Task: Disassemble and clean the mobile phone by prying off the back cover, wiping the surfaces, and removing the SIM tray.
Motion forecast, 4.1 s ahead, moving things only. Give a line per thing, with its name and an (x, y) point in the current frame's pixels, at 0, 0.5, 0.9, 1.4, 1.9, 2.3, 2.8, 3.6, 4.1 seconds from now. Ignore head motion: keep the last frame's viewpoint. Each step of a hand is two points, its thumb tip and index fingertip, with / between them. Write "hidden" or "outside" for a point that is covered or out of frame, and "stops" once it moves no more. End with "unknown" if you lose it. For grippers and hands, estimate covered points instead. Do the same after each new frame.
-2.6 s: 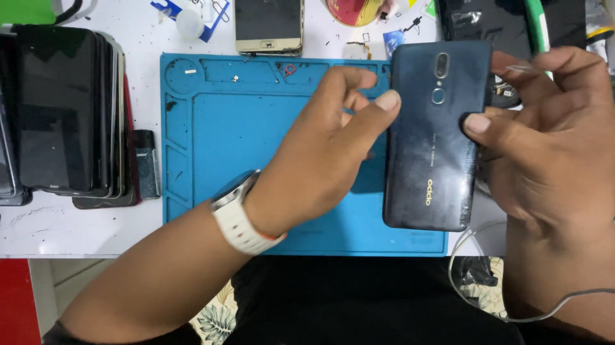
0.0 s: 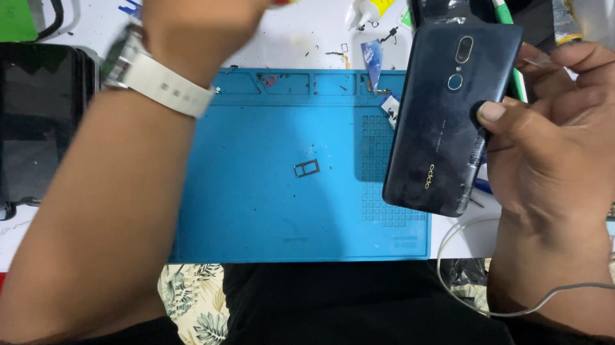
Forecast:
dark blue Oppo phone: (452, 119) (442, 123) (432, 134) (464, 117) (534, 112) (428, 133) (349, 120) (330, 106) (315, 93)
red and gold can: hidden (339, 4) (332, 16) stops
opened black phone with exposed internals: (452, 14) (452, 14) (452, 14) (452, 14) (452, 14) (452, 14) (452, 14) (467, 38) (452, 35)
right hand: (492, 110)/(565, 61) (483, 109)/(552, 63) (468, 118)/(531, 67) (500, 110)/(520, 63) (589, 99)/(575, 74) (462, 125)/(519, 71) (427, 105)/(539, 33) (467, 68)/(539, 30) (422, 89)/(465, 50)

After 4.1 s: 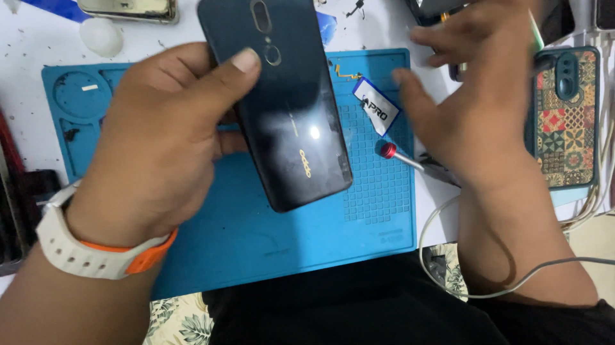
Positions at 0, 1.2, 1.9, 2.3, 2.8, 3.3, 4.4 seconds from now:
dark blue Oppo phone: (281, 91) (186, 65) (213, 77) (215, 81) (227, 90) stops
blue silicone repair mat: (240, 172) (242, 183) (245, 181) (242, 185) (245, 183) stops
opened black phone with exposed internals: (442, 10) (463, 15) stops
left hand: (253, 59)/(272, 69) (126, 3)/(86, 76) (164, 13)/(153, 49) (165, 9)/(118, 76) (185, 25)/(169, 61) (181, 23)/(164, 68) (184, 22)/(178, 58)
right hand: (400, 71)/(448, 25) (380, 169)/(381, 143) (359, 84)/(388, 26) (360, 69)/(359, 18) (341, 81)/(336, 25) (332, 103)/(321, 28) (364, 35)/(363, 17)

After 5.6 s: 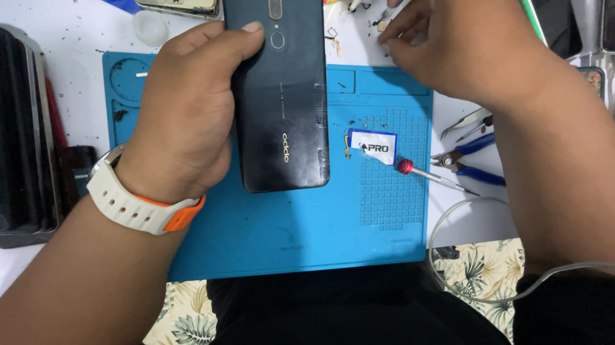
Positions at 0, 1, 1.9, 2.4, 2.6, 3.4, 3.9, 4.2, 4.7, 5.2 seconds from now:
dark blue Oppo phone: (280, 86) (279, 85) (280, 99) (283, 103) (287, 109) (344, 100) (391, 143) (376, 183) (363, 118) (368, 134)
small white SIM card: hidden (373, 41) (374, 57) hidden hidden hidden (398, 94) (398, 94) hidden hidden
left hand: (259, 30)/(263, 52) (257, 28)/(261, 50) (259, 38)/(279, 44) (264, 40)/(271, 61) (271, 44)/(279, 69) (316, 61)/(331, 58) (307, 66)/(339, 131) (383, 178)/(346, 194) (357, 101)/(349, 127) (365, 105)/(375, 120)
right hand: (405, 44)/(397, 27) (386, 32)/(392, 26) (388, 56)/(387, 42) (393, 66)/(391, 46) (390, 112)/(394, 84) (417, 128)/(493, 47) (464, 104)/(522, 12) (434, 151)/(472, 46) (500, 74)/(500, 63) (511, 79)/(511, 69)

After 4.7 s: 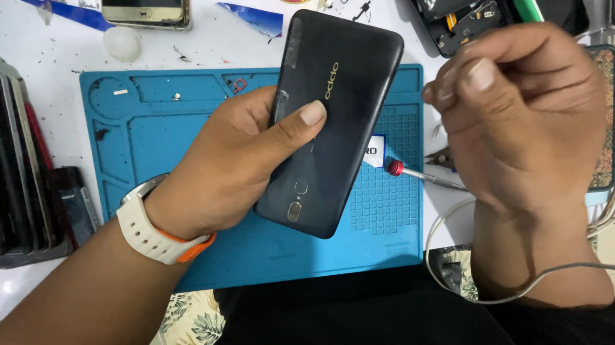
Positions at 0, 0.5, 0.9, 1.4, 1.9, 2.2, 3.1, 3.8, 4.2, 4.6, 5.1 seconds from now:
dark blue Oppo phone: (329, 125) (334, 142) (338, 123) (341, 124) (346, 129) (342, 130) (347, 129) (347, 154) (349, 164) (293, 103) (297, 126)
left hand: (318, 108)/(318, 133) (322, 113)/(345, 125) (334, 119)/(320, 141) (339, 126)/(327, 140) (342, 131)/(338, 140) (339, 131)/(341, 134) (340, 131)/(340, 140) (332, 137)/(362, 136) (329, 139)/(359, 146) (285, 75)/(303, 83) (288, 92)/(308, 113)
right hand: (472, 68)/(473, 55) (481, 75)/(481, 63) (436, 80)/(430, 74) (415, 82)/(419, 74) (404, 83)/(430, 55) (377, 103)/(419, 47) (433, 72)/(418, 88) (422, 81)/(392, 88) (396, 119)/(370, 104) (384, 93)/(380, 85) (375, 105)/(371, 95)

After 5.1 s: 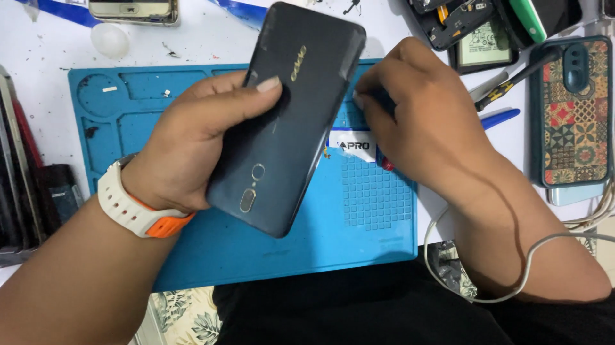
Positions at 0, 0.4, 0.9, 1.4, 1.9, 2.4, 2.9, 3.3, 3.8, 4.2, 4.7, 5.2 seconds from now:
dark blue Oppo phone: (286, 120) (293, 131) (293, 123) (298, 115) (314, 130) (317, 123) stops
black SIM tray: hidden hidden hidden hidden (347, 106) (340, 119) (340, 129) (340, 131) (337, 127) (336, 132) stops
small white SIM card: hidden hidden hidden hidden hidden hidden (390, 105) (346, 131) (347, 126) (342, 130) (338, 133) (336, 133)
left hand: (276, 84)/(297, 106) (277, 89)/(306, 122) (283, 91)/(309, 108) (291, 107)/(308, 98) (314, 118)/(329, 95) (322, 122)/(317, 143) (323, 123)/(330, 142) (328, 136)/(338, 141) (329, 138)/(340, 136) (333, 146)/(348, 141) (332, 146)/(349, 140) (330, 141)/(341, 151)
right hand: (368, 99)/(363, 88) (351, 124)/(351, 118) (347, 115)/(347, 119) (386, 58)/(385, 65) (378, 107)/(372, 109) (395, 81)/(407, 71) (390, 114)/(390, 91) (346, 128)/(350, 121) (347, 123)/(354, 113) (340, 128)/(347, 117) (340, 124)/(349, 122) (338, 122)/(345, 126)

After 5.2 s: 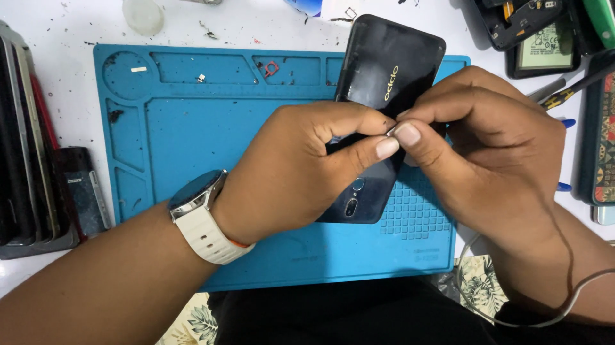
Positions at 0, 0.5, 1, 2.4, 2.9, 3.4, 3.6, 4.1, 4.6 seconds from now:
dark blue Oppo phone: (382, 120) (378, 122) (370, 115) (335, 109) (333, 82) (328, 85) (327, 86) (322, 88) (323, 92)
black SIM tray: (394, 131) (396, 127) (427, 111) (429, 173) (408, 165) (401, 152) (396, 155) (392, 156) (386, 168)
small white SIM card: (392, 131) (395, 126) (426, 108) (426, 173) (404, 166) (391, 154) (384, 158) (380, 157) hidden
left hand: (396, 140)/(402, 152) (390, 134)/(395, 157) (385, 123)/(400, 116) (311, 60)/(341, 22) (362, 88)/(294, 18) (358, 78)/(283, 3) (355, 77)/(289, 7) (344, 71)/(285, 9) (344, 70)/(295, 9)
right hand: (397, 119)/(404, 124) (407, 117)/(402, 126) (435, 101)/(437, 102) (436, 160)/(433, 153) (409, 161)/(409, 147) (392, 154)/(392, 144) (386, 163)/(387, 147) (409, 152)/(384, 139) (399, 166)/(393, 149)

